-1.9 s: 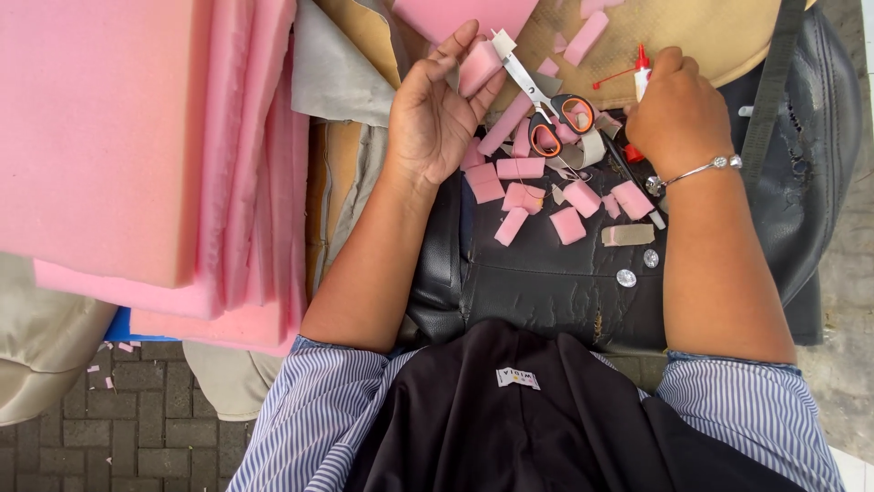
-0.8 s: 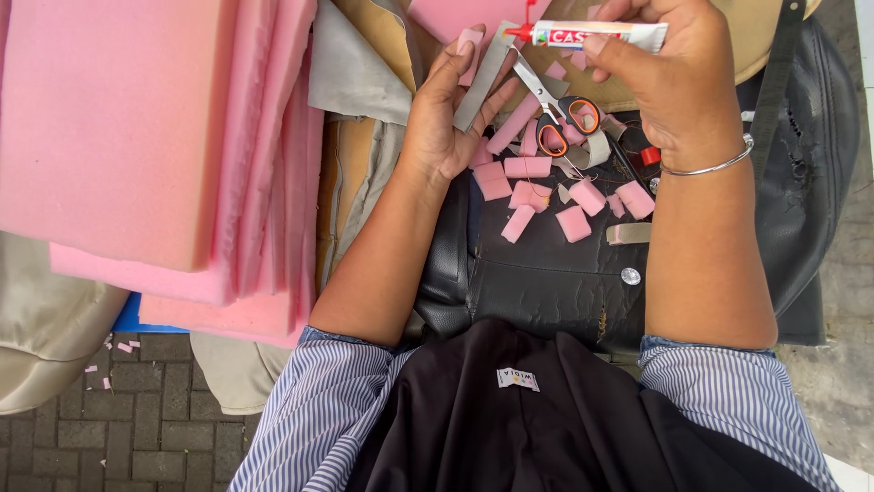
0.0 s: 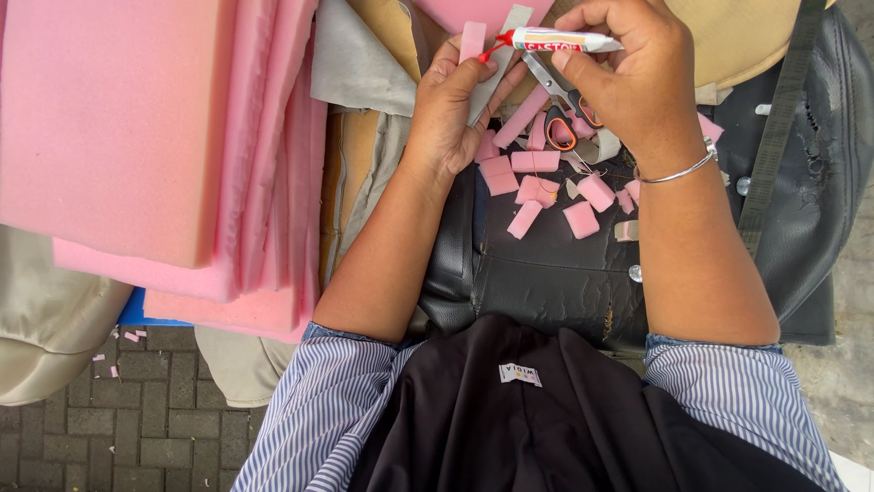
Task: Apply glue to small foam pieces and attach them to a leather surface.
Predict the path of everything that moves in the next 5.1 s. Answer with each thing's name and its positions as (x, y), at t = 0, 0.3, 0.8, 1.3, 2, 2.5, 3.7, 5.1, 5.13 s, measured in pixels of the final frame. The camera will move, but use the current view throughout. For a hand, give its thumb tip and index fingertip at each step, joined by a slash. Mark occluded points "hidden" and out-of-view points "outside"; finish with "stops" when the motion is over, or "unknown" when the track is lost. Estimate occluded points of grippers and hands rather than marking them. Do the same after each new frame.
white glue tube with red nozzle: (563, 41) (577, 30) (595, 18) (606, 13) (629, 6) (562, 57) (555, 74) stops
small pink foam block: (472, 42) (475, 46) (477, 47) (483, 51) (474, 43) (480, 47) (494, 59) (503, 61) (503, 59)
grey leather strip: (497, 63) (500, 57) (503, 57) (509, 56) (503, 55) (502, 59) (497, 82) (484, 81) (484, 79)
left hand: (493, 67)/(486, 41) (495, 66)/(479, 38) (495, 64)/(481, 36) (501, 69)/(487, 44) (491, 80)/(488, 34) (498, 82)/(485, 35) (422, 23)/(482, 11) (440, 42)/(473, 7) (446, 49)/(474, 7)
right hand: (564, 51)/(565, 26) (582, 41)/(582, 16) (598, 31)/(600, 14) (605, 21)/(611, 15) (627, 9)/(651, 15) (559, 60)/(563, 41) (556, 82)/(554, 63) stops

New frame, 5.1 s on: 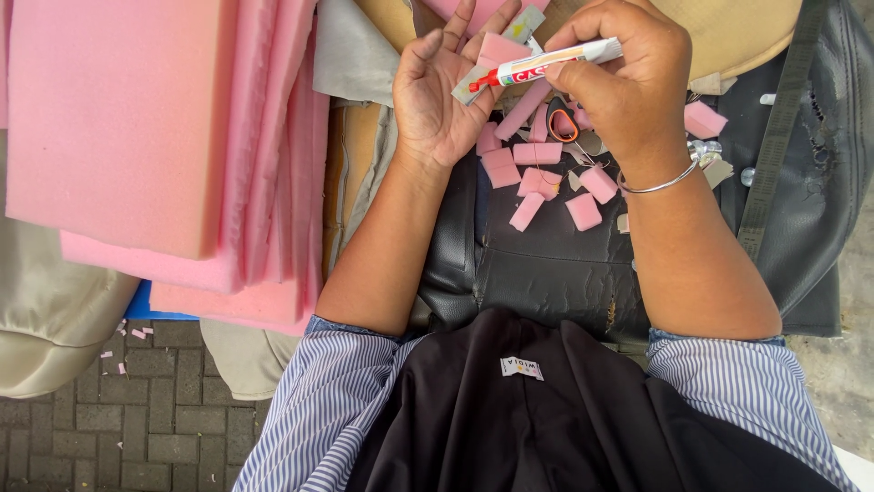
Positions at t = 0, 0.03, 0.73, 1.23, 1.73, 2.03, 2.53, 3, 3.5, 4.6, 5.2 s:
white glue tube with red nozzle: (552, 63) (554, 61) (590, 24) (597, 29) (565, 47) (576, 44) (571, 49) (585, 30) hidden (619, 64) (619, 64)
small pink foam block: (504, 52) (504, 50) (518, 24) (515, 22) (522, 23) (524, 23) (525, 27) (517, 18) (517, 23) (587, 1) (526, 89)
grey leather strip: (485, 72) (485, 71) (492, 67) (491, 66) (494, 72) (493, 69) (494, 73) (491, 69) (494, 66) (522, 59) (493, 101)
left hand: (441, 33)/outside (446, 41)/outside (480, 82)/outside (480, 82)/outside (485, 84)/outside (481, 85)/outside (483, 85)/outside (480, 85)/outside (478, 88)/outside (492, 96)/outside (500, 94)/(526, 14)
right hand: (550, 68)/(553, 50) (553, 68)/(554, 48) (592, 32)/(599, 23) (590, 38)/(595, 27) (563, 49)/(561, 38) (574, 51)/(571, 35) (565, 53)/(564, 43) (585, 36)/(583, 18) outside (600, 2)/(603, 5) (540, 73)/(526, 64)

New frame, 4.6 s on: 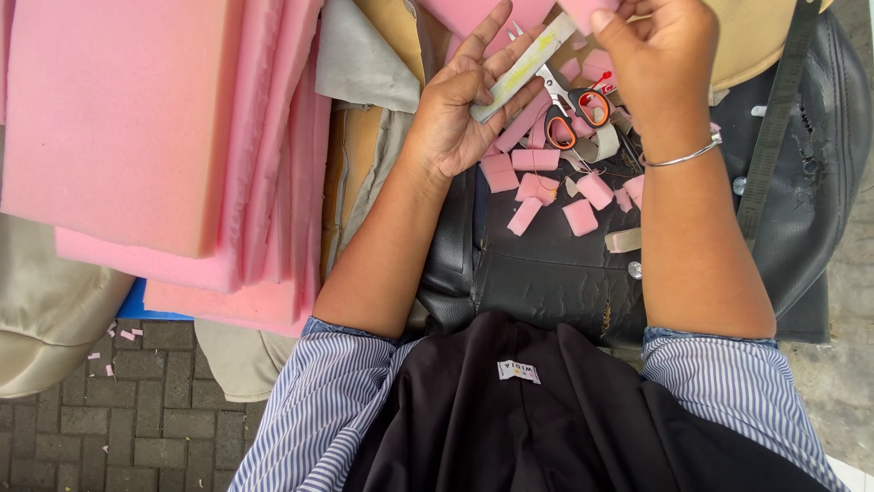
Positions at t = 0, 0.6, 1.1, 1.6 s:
small pink foam block: (587, 12) (527, 97) (505, 106) (501, 104)
grey leather strip: (523, 67) (494, 108) (485, 117) (482, 116)
left hand: (493, 103)/(508, 7) (501, 101)/(527, 24) (502, 101)/(523, 30) (509, 80)/(523, 28)
right hand: (600, 14)/(603, 17) (541, 81)/(527, 72) (525, 84)/(521, 81) (525, 78)/(518, 86)

